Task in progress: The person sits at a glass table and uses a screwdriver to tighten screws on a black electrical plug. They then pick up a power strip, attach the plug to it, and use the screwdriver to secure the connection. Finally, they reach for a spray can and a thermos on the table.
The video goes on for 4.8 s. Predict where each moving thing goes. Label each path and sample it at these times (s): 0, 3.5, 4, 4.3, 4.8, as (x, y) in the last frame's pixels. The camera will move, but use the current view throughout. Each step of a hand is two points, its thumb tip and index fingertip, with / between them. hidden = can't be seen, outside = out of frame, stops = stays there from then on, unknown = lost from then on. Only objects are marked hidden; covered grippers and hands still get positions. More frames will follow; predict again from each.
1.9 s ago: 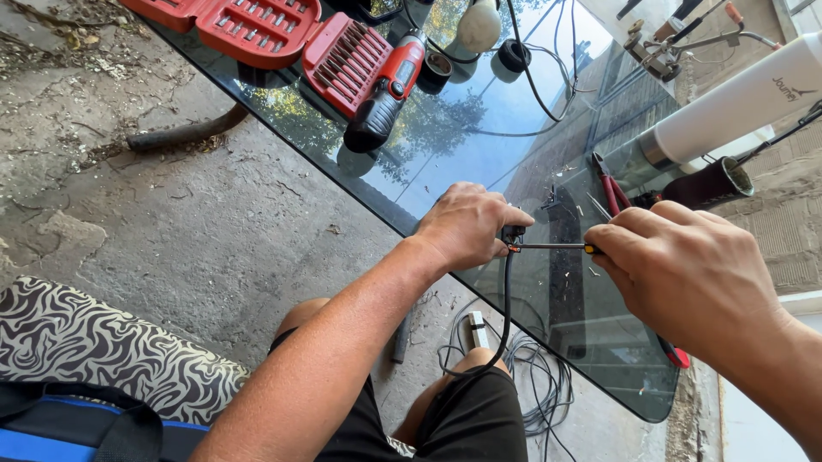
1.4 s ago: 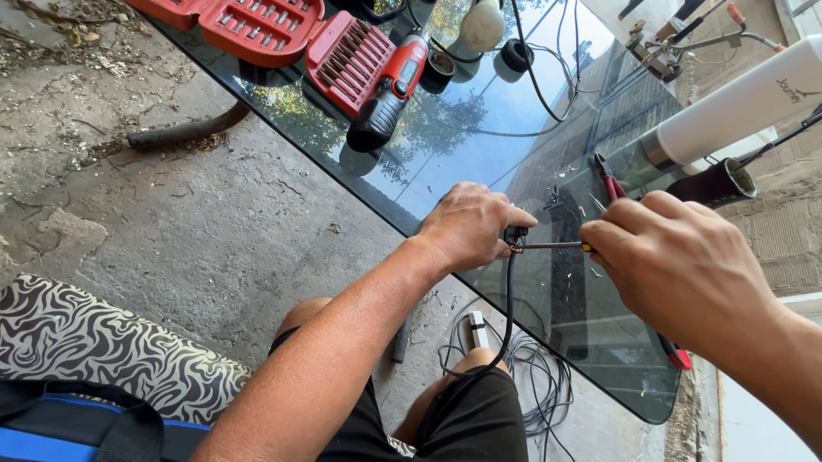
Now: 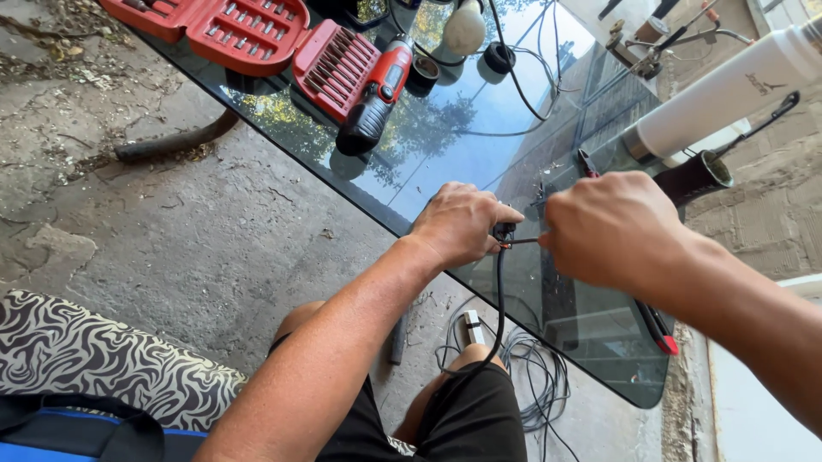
yellow-handled screwdriver: (532, 240) (610, 272) stops
black plug insert with prongs: (505, 232) (445, 204) (499, 227) (515, 226) (463, 283)
white plug housing: hidden (547, 375) (543, 448) (563, 448) (484, 389)
black power cord: (500, 321) (519, 387) (445, 407) (466, 390) (468, 348)
left hand: (499, 250)/(521, 220) (442, 218)/(449, 192) (504, 243)/(509, 210) (522, 233)/(519, 215) (478, 300)/(452, 246)
right hand: (544, 234)/(589, 250) (552, 371)/(548, 363) (555, 446)/(556, 433) (580, 440)/(570, 421) (477, 413)/(480, 381)

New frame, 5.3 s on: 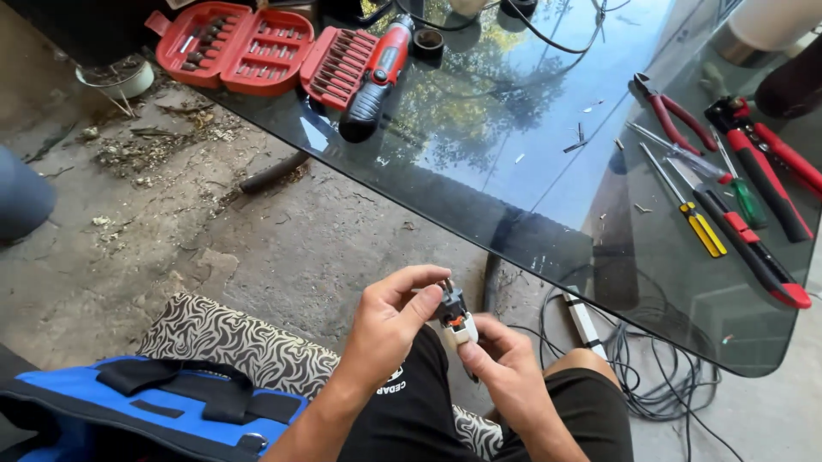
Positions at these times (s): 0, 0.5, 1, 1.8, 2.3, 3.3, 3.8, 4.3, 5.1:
black plug insert with prongs: (451, 305) (459, 313) (471, 329) (466, 345) (472, 351) (484, 351) (487, 361) (488, 294) (512, 164)
white plug housing: (461, 334) (467, 341) (481, 352) (493, 355) (494, 360) (499, 362) (502, 377) (499, 316) (499, 182)
black power cord: (473, 375) (486, 382) hidden hidden hidden hidden hidden hidden (490, 292)
left hand: (439, 291)/(450, 277) (449, 296)/(455, 285) (461, 325)/(469, 312) (461, 363)/(474, 319) (469, 367)/(473, 344) (474, 352)/(486, 333) (495, 372)/(501, 361) (482, 312)/(479, 285) (479, 127)/(514, 160)
right hand: (459, 344)/(453, 336) (472, 348)/(457, 348) (486, 359)/(467, 350) (489, 364)/(497, 337) (490, 368)/(490, 342) (498, 376)/(490, 346) (499, 383)/(479, 362) (490, 338)/(519, 313) (666, 216)/(666, 201)

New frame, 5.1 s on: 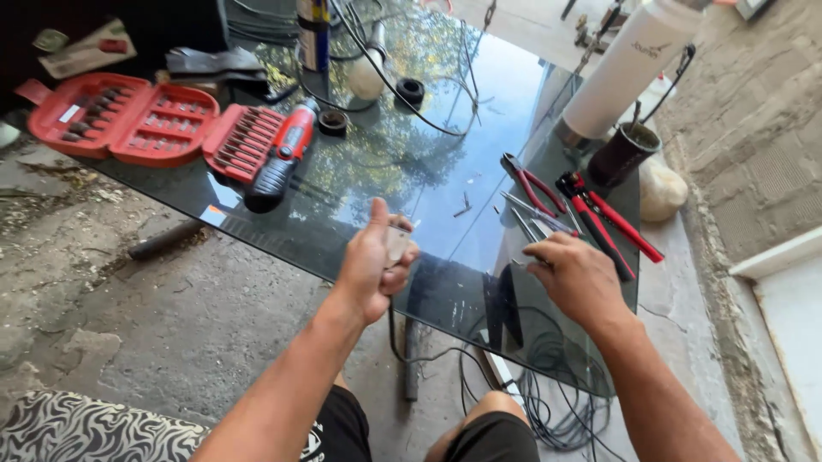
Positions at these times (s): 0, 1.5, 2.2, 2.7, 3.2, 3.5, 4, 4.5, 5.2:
yellow-handled screwdriver: (533, 235) (533, 235) (533, 235) (533, 235) (554, 247) (524, 265) (508, 261) stops
white plug housing: (396, 246) (415, 251) (429, 256) (415, 250) (417, 253) (423, 252) stops
black power cord: (394, 349) (420, 352) (426, 348) (393, 348) (388, 347) (389, 352) stops
small metal screw: (518, 263) (423, 247) (435, 246) (423, 240) stops
left hand: (375, 200)/(407, 227) (404, 215)/(425, 235) (424, 224)/(434, 239) (410, 216)/(426, 235) (419, 212)/(428, 236) stops
right hand: (532, 267)/(530, 254) (429, 249)/(425, 250) (443, 250)/(435, 260) (481, 248)/(484, 248) (559, 272)/(568, 260) (544, 286)/(547, 270) (532, 280)/(533, 266) (533, 280)/(534, 266) (524, 270)/(531, 268)

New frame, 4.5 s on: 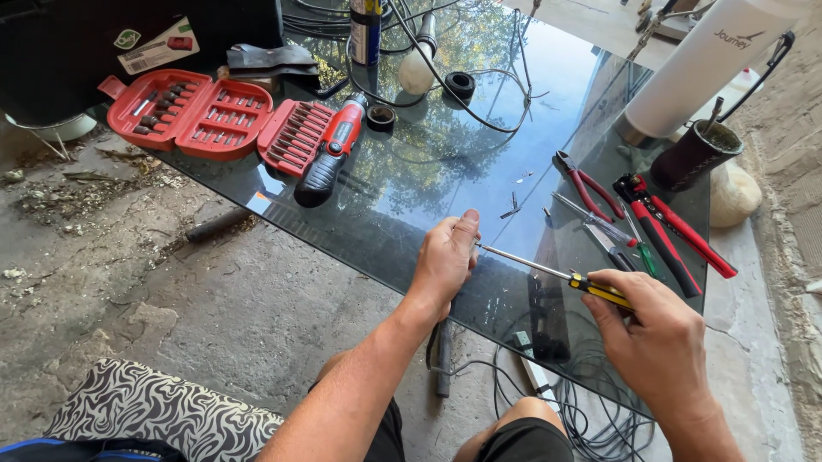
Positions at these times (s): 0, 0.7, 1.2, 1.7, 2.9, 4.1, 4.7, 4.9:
yellow-handled screwdriver: (572, 278) (567, 276) (566, 281) (564, 286) (566, 293) stops
right hand: (591, 294)/(594, 280) (581, 283)/(588, 280) (570, 291)/(580, 284) (572, 287)/(582, 295) (555, 299)/(575, 289) (550, 309)/(566, 287) (550, 312)/(565, 288) (552, 303)/(566, 291)

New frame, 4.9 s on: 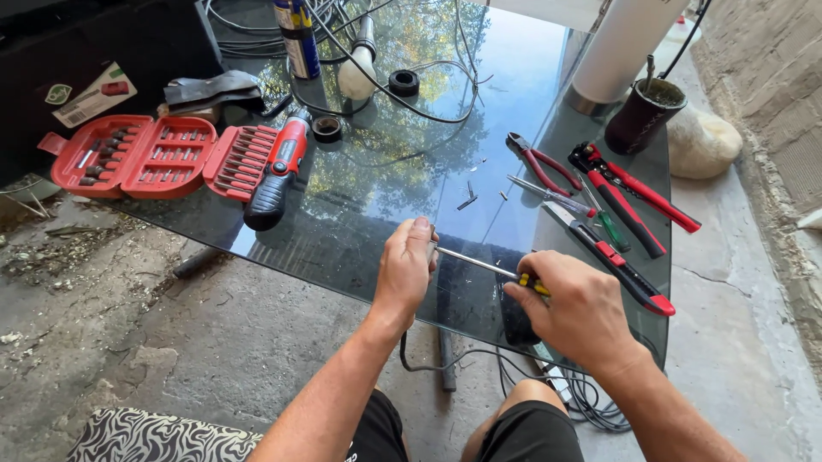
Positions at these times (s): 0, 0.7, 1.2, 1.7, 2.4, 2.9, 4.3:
yellow-handled screwdriver: (518, 277) (512, 270) (511, 277) (506, 285) (462, 268) (500, 295) (482, 284)
right hand: (511, 285)/(523, 272) (512, 272)/(533, 281) (509, 282)/(513, 271) (510, 301)/(507, 268) (508, 302)/(483, 266) (498, 286)/(475, 283) (503, 299)/(458, 276)

